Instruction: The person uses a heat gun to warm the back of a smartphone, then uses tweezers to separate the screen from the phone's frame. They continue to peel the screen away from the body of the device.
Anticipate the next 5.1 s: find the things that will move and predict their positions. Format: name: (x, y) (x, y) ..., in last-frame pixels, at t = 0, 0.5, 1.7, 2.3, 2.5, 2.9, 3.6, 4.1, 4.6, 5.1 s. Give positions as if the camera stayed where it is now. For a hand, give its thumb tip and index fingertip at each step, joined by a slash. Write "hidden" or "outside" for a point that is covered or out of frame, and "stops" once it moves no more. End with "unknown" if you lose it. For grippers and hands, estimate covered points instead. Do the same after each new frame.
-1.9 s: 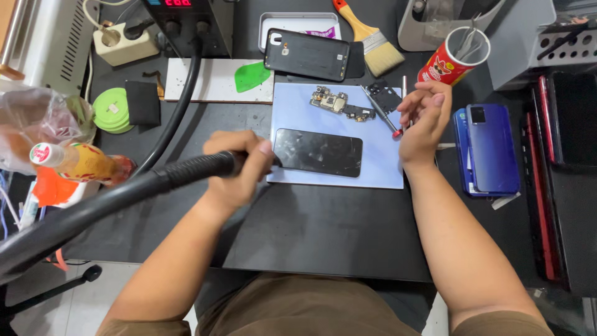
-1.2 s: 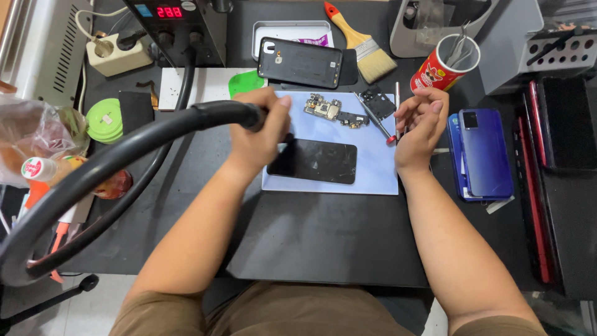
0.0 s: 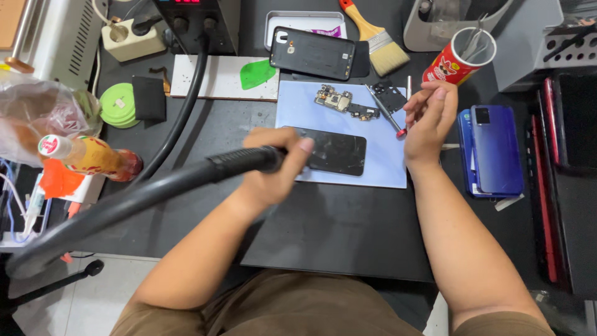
black hot air gun with hose: (268, 159) (230, 124) (312, 170) (222, 146) (233, 125) (298, 104) (338, 162) (257, 164) (238, 120) (337, 121)
left hand: (312, 140)/(295, 164) (268, 101)/(253, 131) (357, 156)/(337, 173) (261, 123)/(246, 152) (269, 104)/(252, 132) (340, 89)/(324, 116) (384, 150)/(360, 168) (300, 143)/(282, 167) (276, 98)/(259, 128) (380, 108)/(356, 128)

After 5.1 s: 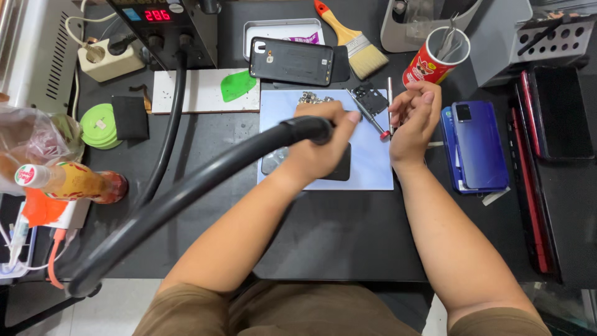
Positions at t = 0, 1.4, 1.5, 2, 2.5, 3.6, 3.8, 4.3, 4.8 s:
black hot air gun with hose: (317, 130) (212, 164) (215, 154) (308, 123) (323, 173) (235, 127) (276, 130) (323, 179) (230, 187)
left hand: (358, 114)/(337, 135) (248, 137)/(233, 167) (251, 127)/(236, 157) (349, 109)/(333, 128) (366, 160)/(344, 177) (273, 106)/(260, 133) (314, 111)/(301, 135) (368, 166)/(346, 182) (273, 165)/(262, 184)
right hand: (432, 93)/(409, 89) (429, 93)/(408, 88) (430, 93)/(408, 88) (430, 92)/(409, 88) (431, 94)/(409, 90) (429, 94)/(409, 89) (429, 95)/(408, 90) (409, 96)/(410, 92) (399, 117)/(402, 109)

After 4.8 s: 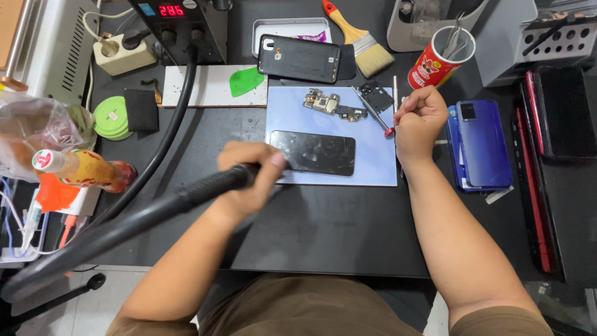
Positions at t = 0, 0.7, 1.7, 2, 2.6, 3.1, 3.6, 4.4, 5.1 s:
black hot air gun with hose: (241, 175) (288, 130) (248, 178) (225, 149) (318, 147) (301, 192) (222, 177) (303, 135) (297, 183)
left hand: (283, 154)/(272, 173) (326, 111)/(310, 134) (288, 155)/(280, 173) (260, 122)/(249, 148) (359, 131)/(344, 146) (340, 174)/(319, 188) (256, 147)/(245, 174) (343, 115)/(326, 133) (338, 164)/(321, 181)
right hand: (407, 113)/(410, 105) (413, 103)/(409, 107) (417, 99)/(412, 106) (417, 100)/(413, 104) (419, 81)/(431, 89) (439, 87)/(428, 91) stops

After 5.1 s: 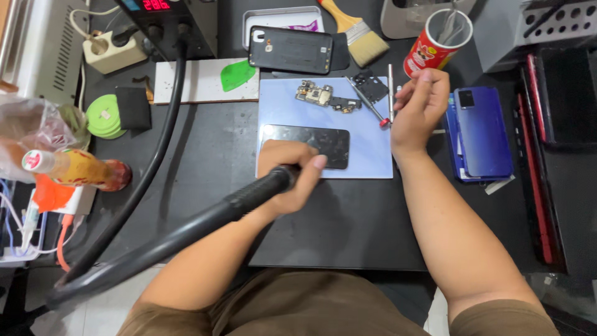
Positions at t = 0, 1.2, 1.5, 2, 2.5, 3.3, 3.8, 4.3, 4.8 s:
black hot air gun with hose: (281, 178) (280, 134) (322, 143) (278, 185) (188, 174) (313, 133) (294, 180) (200, 180) (202, 143)
left hand: (322, 158)/(306, 176) (317, 111)/(306, 132) (363, 126)/(342, 146) (319, 165)/(299, 182) (221, 144)/(217, 170) (356, 115)/(333, 135) (338, 160)/(316, 177) (234, 150)/(229, 177) (233, 114)/(227, 143)

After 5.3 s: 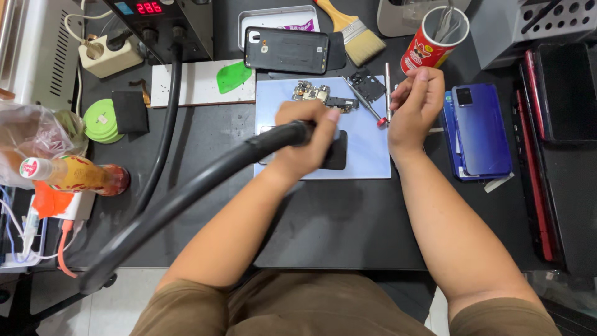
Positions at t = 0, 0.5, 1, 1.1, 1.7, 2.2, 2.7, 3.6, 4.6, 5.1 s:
black hot air gun with hose: (298, 133) (284, 188) (197, 182) (192, 175) (284, 142) (296, 185) (199, 183) (295, 129) (179, 170) (225, 139)
left hand: (337, 110)/(323, 131) (325, 167)/(307, 183) (230, 151)/(223, 177) (222, 145)/(216, 172) (321, 117)/(311, 139) (337, 164)/(314, 180) (231, 155)/(224, 180) (334, 108)/(319, 128) (209, 142)/(206, 168) (255, 110)/(246, 139)

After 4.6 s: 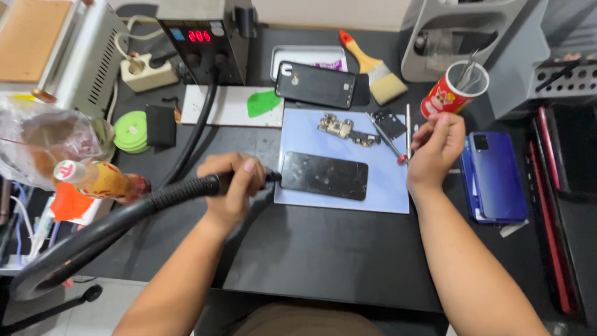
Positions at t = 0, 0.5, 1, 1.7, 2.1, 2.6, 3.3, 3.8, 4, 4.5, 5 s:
black hot air gun with hose: (220, 184) (265, 159) (326, 170) (275, 215) (225, 191) (265, 158) (310, 211) (219, 201) (218, 185) (296, 161) (313, 207)
left hand: (251, 160)/(243, 185) (296, 136)/(284, 161) (363, 153)/(348, 171) (313, 193)/(298, 213) (258, 163)/(250, 188) (296, 136)/(287, 160) (348, 193)/(332, 213) (248, 175)/(242, 199) (247, 159)/(240, 183) (331, 140)/(321, 163) (354, 187)/(337, 204)

